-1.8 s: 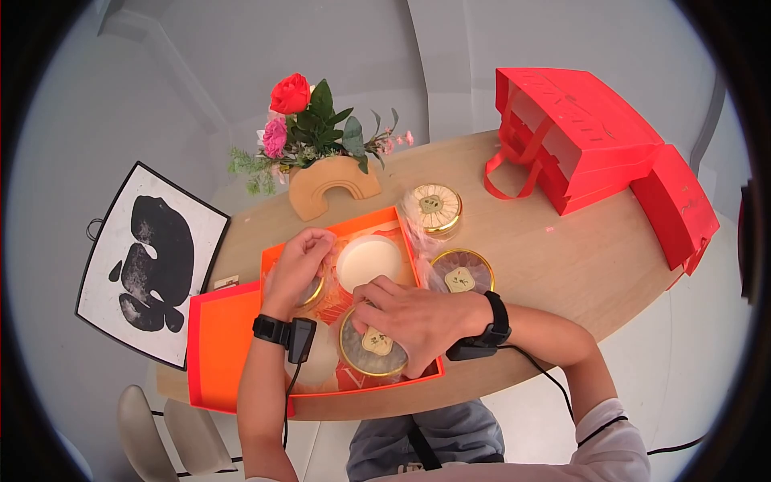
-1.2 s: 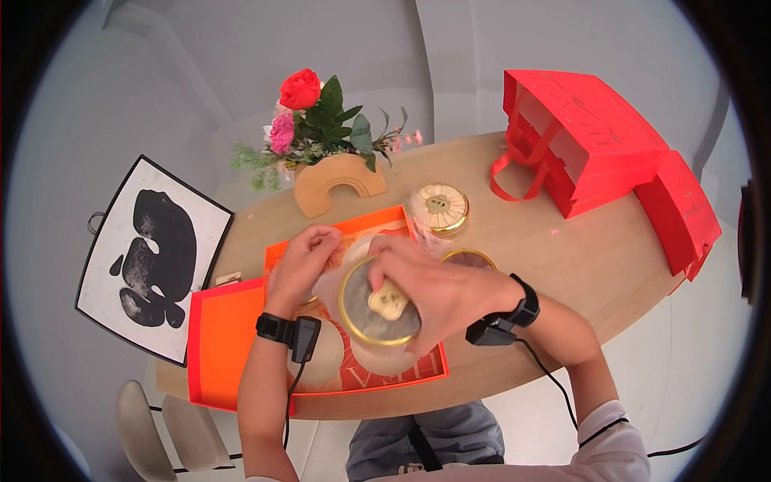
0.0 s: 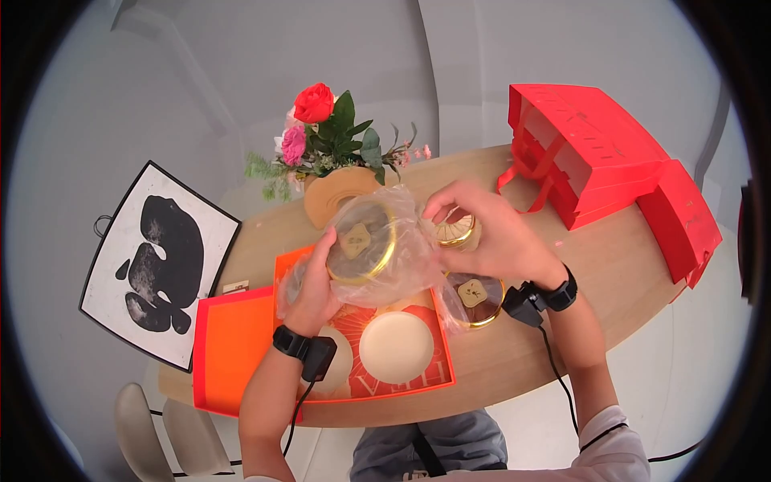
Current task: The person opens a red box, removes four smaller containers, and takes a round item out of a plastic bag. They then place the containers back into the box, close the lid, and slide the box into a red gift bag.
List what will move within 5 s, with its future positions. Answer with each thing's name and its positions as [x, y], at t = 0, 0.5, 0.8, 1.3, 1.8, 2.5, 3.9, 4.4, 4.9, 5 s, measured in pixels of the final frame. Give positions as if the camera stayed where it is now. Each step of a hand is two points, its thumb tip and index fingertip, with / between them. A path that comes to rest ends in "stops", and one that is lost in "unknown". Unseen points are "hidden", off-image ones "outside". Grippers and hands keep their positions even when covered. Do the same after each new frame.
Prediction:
plastic-wrapped gold tin of greenish dried herbs: [364, 243] [370, 246] [367, 237] [379, 242] [375, 240] [396, 274] [499, 217] stops
left hand: [334, 229]/[359, 223] [337, 231]/[361, 227] [332, 230]/[359, 219] [346, 243]/[358, 215] [339, 234]/[359, 212] [360, 255]/[367, 229] [365, 260]/[396, 260] [369, 261]/[399, 265] [372, 263]/[401, 265] unknown
right hand: [442, 264]/[430, 213] [431, 239]/[435, 222] [442, 306]/[447, 290] [420, 280]/[421, 212] [416, 275]/[416, 211] [406, 312]/[392, 233] [504, 247]/[500, 191] [509, 252]/[493, 204] [493, 244]/[481, 199] [489, 242]/[478, 199]

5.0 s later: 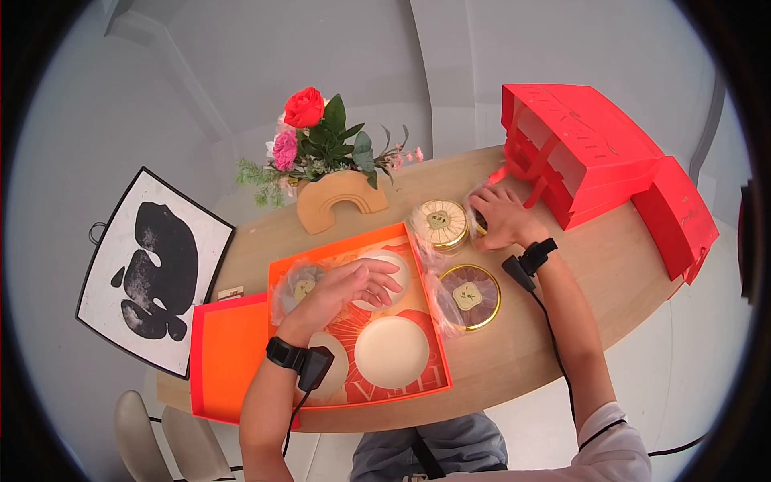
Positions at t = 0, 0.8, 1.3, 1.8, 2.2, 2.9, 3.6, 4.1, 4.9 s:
gold tin of pale round slices: [301, 287] [301, 287] [301, 287] [301, 287] [301, 287] [301, 287] [323, 300] [327, 303] [321, 300]
translucent plastic bag: [294, 287] [294, 287] [294, 287] [294, 287] [294, 287] [294, 287] [325, 300] stops
right hand: [483, 244]/[471, 201] [491, 250]/[479, 192] [488, 247]/[469, 202] [484, 244]/[470, 194] [485, 240]/[476, 181] [448, 241]/[440, 218] [450, 245]/[443, 223] [447, 254]/[438, 234] [429, 274]/[408, 267]

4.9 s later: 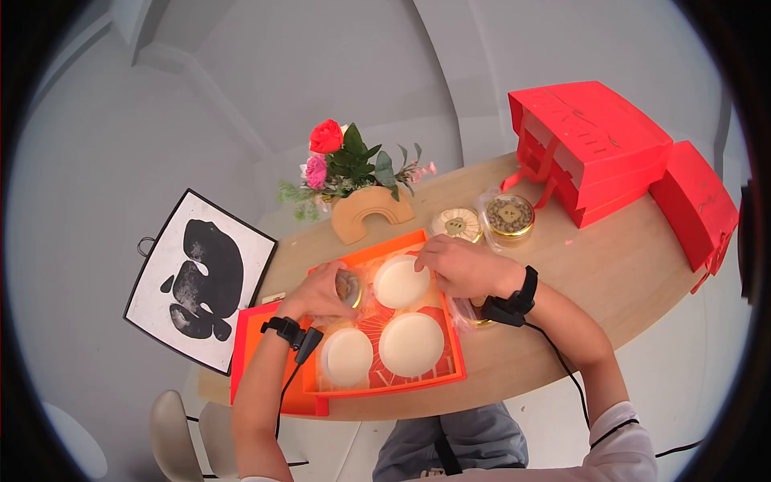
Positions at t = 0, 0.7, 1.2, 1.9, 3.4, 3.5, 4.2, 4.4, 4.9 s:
gold tin of pale round slices: [341, 290] [340, 289] [333, 283] [399, 281] [366, 259] [364, 257] [374, 255] [374, 259] [375, 267]
translucent plastic bag: [345, 293] [344, 292] [339, 283] [397, 273] [370, 254] [368, 254] [383, 250] [383, 253] [385, 258]
left hand: [355, 315]/[344, 268] [356, 317]/[338, 268] [352, 307]/[324, 255] [374, 260]/[407, 253] [348, 244]/[393, 235] [353, 253]/[387, 238] [358, 247]/[381, 241] [351, 245]/[381, 239] [345, 244]/[381, 240]
right hand: [442, 273]/[424, 267] [436, 318]/[419, 304] [439, 323]/[416, 307] [430, 253]/[407, 213] [415, 256]/[424, 244] [414, 251]/[425, 240] [426, 240]/[425, 222] [423, 239]/[425, 218] [436, 246]/[430, 230]

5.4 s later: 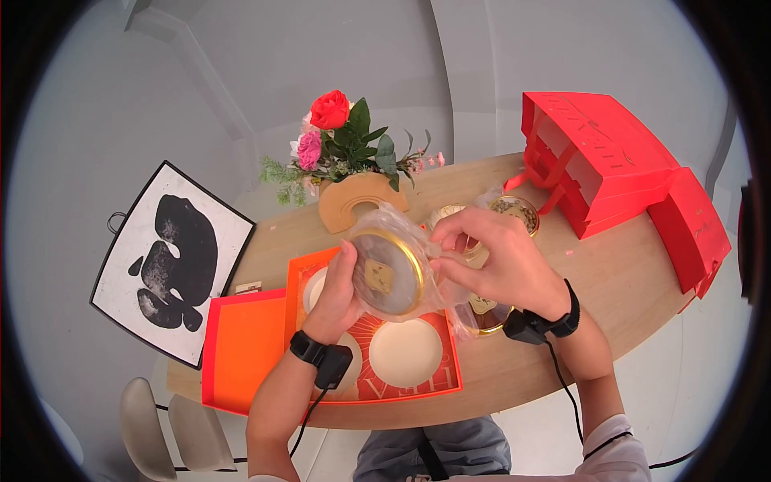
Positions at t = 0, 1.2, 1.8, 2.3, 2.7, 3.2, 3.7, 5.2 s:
gold tin of pale round slices: [389, 272] [397, 281] [393, 281] [395, 286] [386, 290] [385, 294] [390, 294] [361, 285]
translucent plastic bag: [401, 264] [408, 268] [408, 261] [416, 270] [401, 270] [399, 273] [404, 273] [365, 271]
left hand: [340, 237]/[379, 231] [350, 245]/[387, 241] [344, 247]/[385, 242] [345, 245]/[387, 243] [340, 239]/[387, 241] [338, 237]/[390, 244] [343, 240]/[392, 248] [342, 247]/[375, 242]
right hand: [444, 263]/[444, 237] [457, 225]/[452, 217] [472, 210]/[460, 206] [482, 202]/[469, 204] [488, 194]/[471, 207] [491, 188]/[473, 202] [495, 182]/[478, 196] [422, 305]/[410, 298]

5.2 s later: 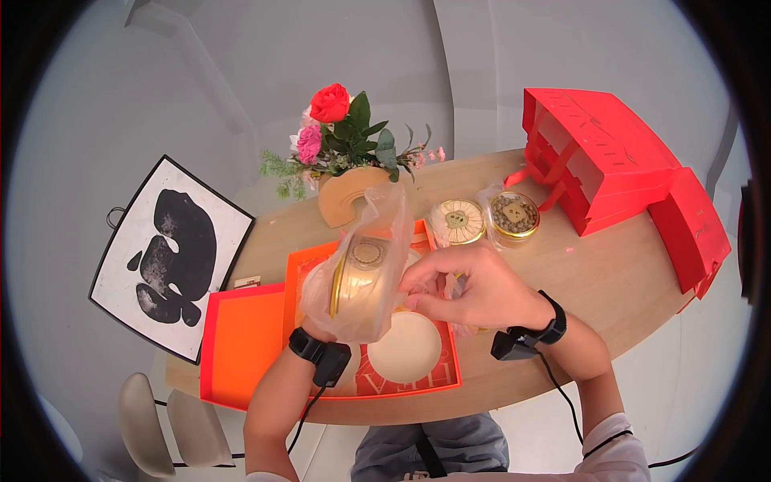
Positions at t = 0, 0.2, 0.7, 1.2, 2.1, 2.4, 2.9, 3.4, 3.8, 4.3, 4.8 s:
gold tin of pale round slices: [360, 280] [361, 277] [365, 275] [366, 267] [384, 305] [394, 293] [396, 280] [395, 282] [414, 270] [445, 199] [452, 197]
translucent plastic bag: [364, 265] [366, 264] [369, 263] [371, 257] [392, 285] [408, 274] [411, 267] [403, 271] [406, 262] [396, 261] [400, 277]
left hand: [341, 241]/[374, 236] [338, 246]/[370, 237] [347, 241]/[391, 233] [343, 237]/[383, 234] [363, 241]/[410, 242] [354, 235]/[401, 240] [346, 236]/[387, 240] [359, 237]/[381, 242] [365, 238]/[381, 237] [360, 241]/[365, 236] [362, 259]/[366, 253]
right hand: [421, 300]/[409, 293] [416, 305]/[408, 297] [412, 310]/[403, 304] [405, 302]/[408, 293] [431, 280]/[442, 265] [468, 242]/[470, 235] [454, 261]/[457, 246] [423, 292]/[434, 229] [437, 253]/[447, 212] [478, 192]/[487, 161] [492, 179]/[496, 156]

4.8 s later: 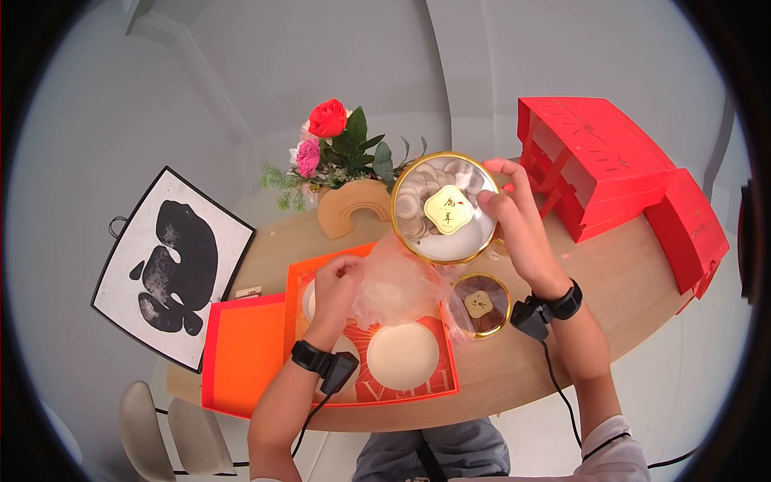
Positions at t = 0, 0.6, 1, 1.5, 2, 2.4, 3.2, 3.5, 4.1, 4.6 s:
gold tin of pale round slices: [446, 208] [537, 247] [548, 275] [540, 279] stops
right hand: [484, 190]/[488, 168] [559, 227]/[542, 209] [564, 254]/[544, 249] [554, 259]/[535, 251] [546, 264]/[537, 251] [543, 305]/[536, 243] [548, 320]/[536, 244] [542, 320]/[532, 247] [532, 293]/[528, 242] [533, 296]/[527, 244]

